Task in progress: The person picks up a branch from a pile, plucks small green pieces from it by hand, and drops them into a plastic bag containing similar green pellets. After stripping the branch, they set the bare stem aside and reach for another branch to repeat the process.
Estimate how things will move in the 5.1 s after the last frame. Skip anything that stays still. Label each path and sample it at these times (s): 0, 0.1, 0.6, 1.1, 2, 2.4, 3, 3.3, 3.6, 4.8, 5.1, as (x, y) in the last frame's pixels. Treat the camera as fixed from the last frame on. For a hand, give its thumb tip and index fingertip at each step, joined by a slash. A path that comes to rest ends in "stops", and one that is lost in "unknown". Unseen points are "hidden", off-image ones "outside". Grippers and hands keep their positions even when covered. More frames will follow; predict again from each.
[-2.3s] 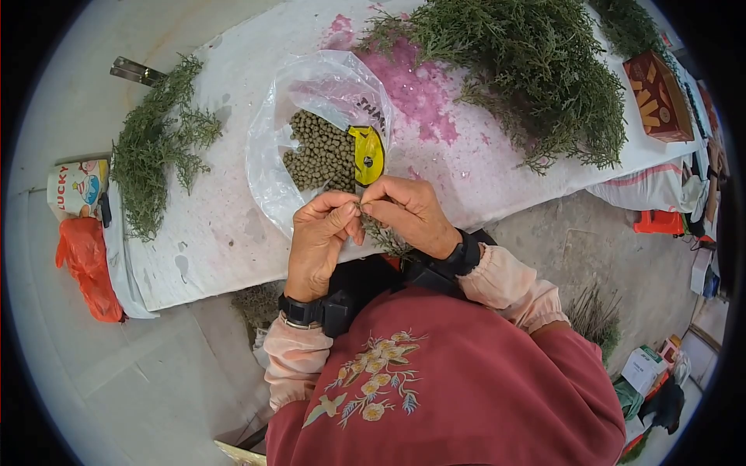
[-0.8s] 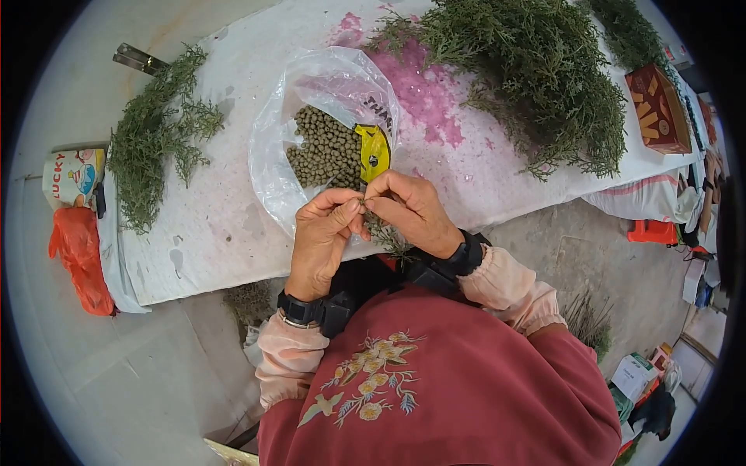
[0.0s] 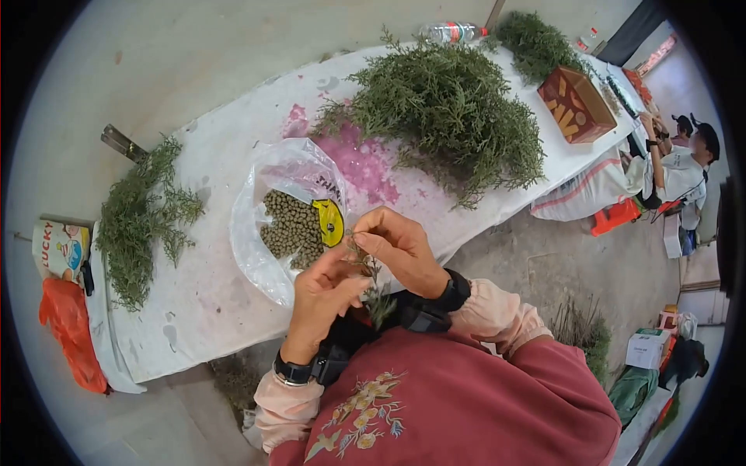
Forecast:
green cypress sprig: (374, 291) (374, 294) (305, 317) hidden hidden hidden hidden hidden hidden hidden hidden
green cypress sprig: hidden hidden hidden hidden (433, 207) (407, 228) (390, 283) (386, 291) (380, 295) (374, 309) (373, 313)
left hand: (357, 273)/(353, 250) (362, 279)/(358, 254) (299, 311)/(300, 301) (72, 270)/(76, 266) (347, 299)/(356, 287) (407, 227)/(409, 222) (394, 273)/(395, 265) (392, 281)/(392, 273) (385, 286)/(382, 279) (364, 281)/(366, 272) (358, 281)/(360, 272)
right hand: (365, 238)/(359, 238) (360, 249)/(355, 246) (323, 223)/(310, 211) (368, 134)/(365, 131) (441, 213)/(445, 206) (427, 266)/(430, 259) (412, 249)/(399, 232) (394, 263)/(383, 247) (382, 261)/(375, 256) (379, 277)/(369, 275) (374, 276)/(366, 276)

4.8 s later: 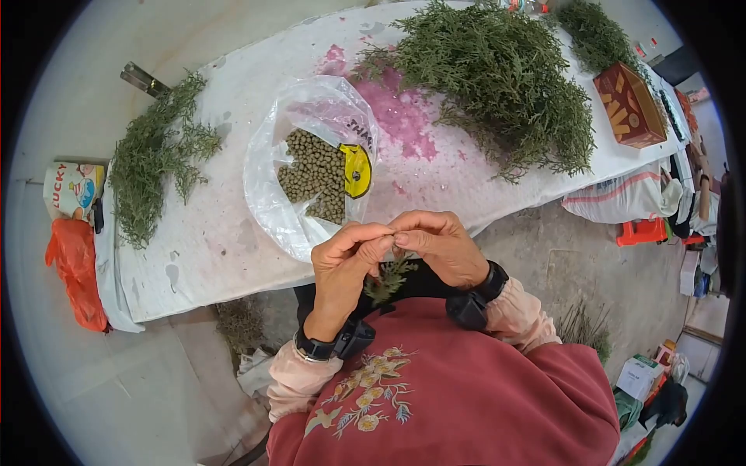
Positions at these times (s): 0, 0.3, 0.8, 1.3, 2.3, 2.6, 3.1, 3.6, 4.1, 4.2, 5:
green cypress sprig: (390, 275) (389, 279) (378, 247) (377, 243) (370, 244) stops
left hand: (385, 241)/(388, 231) (378, 239)/(382, 230) (320, 200)/(316, 188) (319, 194)/(320, 186) (325, 209)/(333, 199) (332, 215)/(341, 205) (331, 212)/(339, 201) stops
right hand: (402, 239)/(391, 235) (397, 237)/(388, 235) (387, 211)/(384, 211) (380, 208)/(375, 207) (368, 207)/(365, 204) (360, 210)/(361, 210) stops

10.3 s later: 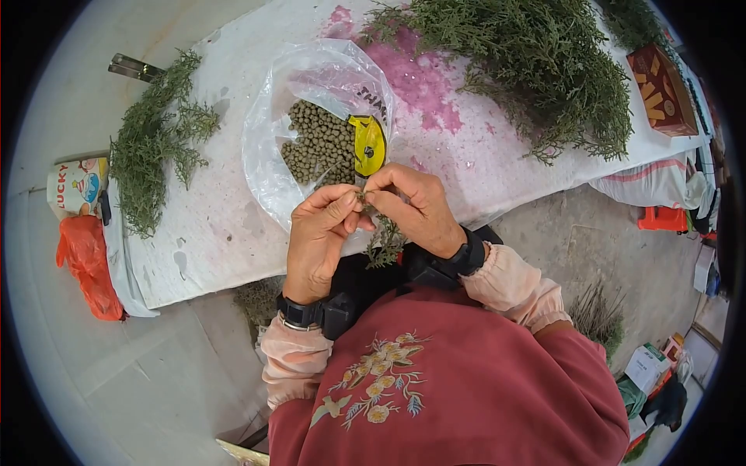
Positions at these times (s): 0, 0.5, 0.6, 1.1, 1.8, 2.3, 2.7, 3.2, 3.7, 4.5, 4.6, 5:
green cypress sprig: (384, 238) (384, 238) (383, 239) (384, 240) (383, 240) (383, 240) (383, 241) (383, 240) (385, 239) (381, 236) (378, 223) (276, 238)
left hand: (346, 194)/(355, 190) (349, 196)/(357, 193) (348, 196)/(357, 194) (350, 197)/(356, 194) (351, 198)/(357, 195) (351, 197)/(357, 194) (351, 198)/(357, 196) (351, 196)/(357, 196) (351, 196)/(357, 193) (344, 208)/(355, 184) (354, 223)/(367, 197) (277, 240)/(284, 223)

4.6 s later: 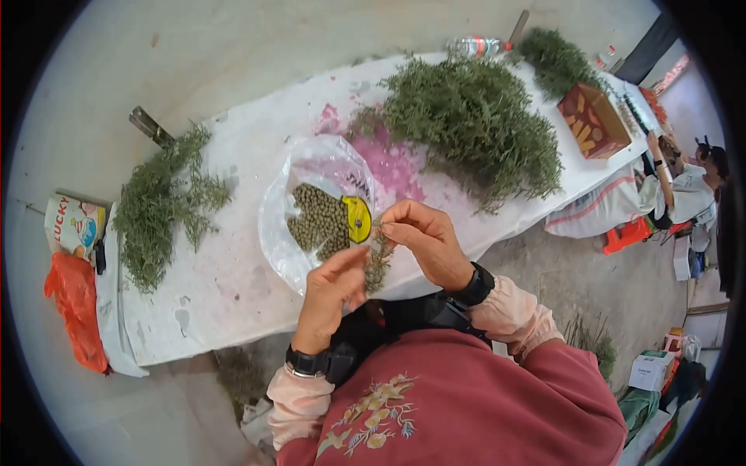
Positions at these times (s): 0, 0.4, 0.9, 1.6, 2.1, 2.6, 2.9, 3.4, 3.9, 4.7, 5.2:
green cypress sprig: (377, 262) (298, 281) hidden hidden hidden hidden hidden hidden hidden hidden hidden
green cypress sprig: hidden hidden hidden hidden (426, 211) (399, 243) (398, 270) (392, 297) (400, 293) (408, 260) (402, 269)
small green cypress sprig: hidden hidden hidden hidden (454, 208) (461, 198) (443, 154) hidden hidden hidden hidden
left hand: (357, 268)/(363, 250) (299, 280)/(304, 270) (110, 232)/(117, 232) (138, 284)/(140, 268) (414, 242)/(402, 211) (394, 215)/(399, 212) (389, 227)/(400, 229) (390, 256)/(410, 280) (386, 256)/(416, 273) (380, 257)/(379, 247) (335, 250)/(335, 238)
right hand: (389, 227)/(383, 227) (365, 152)/(354, 133) (361, 124)/(351, 115) (415, 182)/(405, 172) (440, 221)/(442, 212) (467, 191)/(462, 191) (453, 170)/(456, 148) (409, 237)/(392, 235) (401, 246)/(393, 247) (400, 237)/(395, 238) (390, 240)/(386, 243)

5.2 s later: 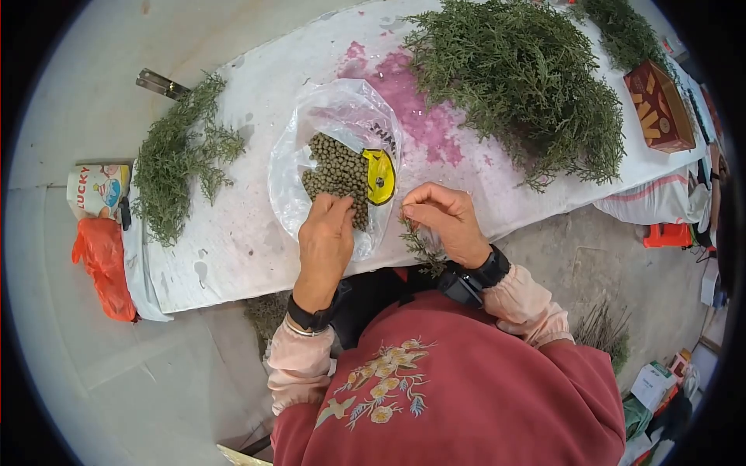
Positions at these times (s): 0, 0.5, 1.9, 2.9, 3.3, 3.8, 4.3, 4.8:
green cypress sprig: (421, 247) (408, 249) (398, 250) (397, 248) (398, 250) stops
left hand: (350, 213)/(350, 200) (349, 211)/(355, 201) (354, 215)/(363, 210) (358, 219)/(367, 211) (359, 221)/(365, 213) stops
right hand: (411, 211)/(406, 213) (395, 215)/(390, 215) (384, 221)/(381, 219) (382, 220)/(379, 222) (381, 222)/(380, 223) stops

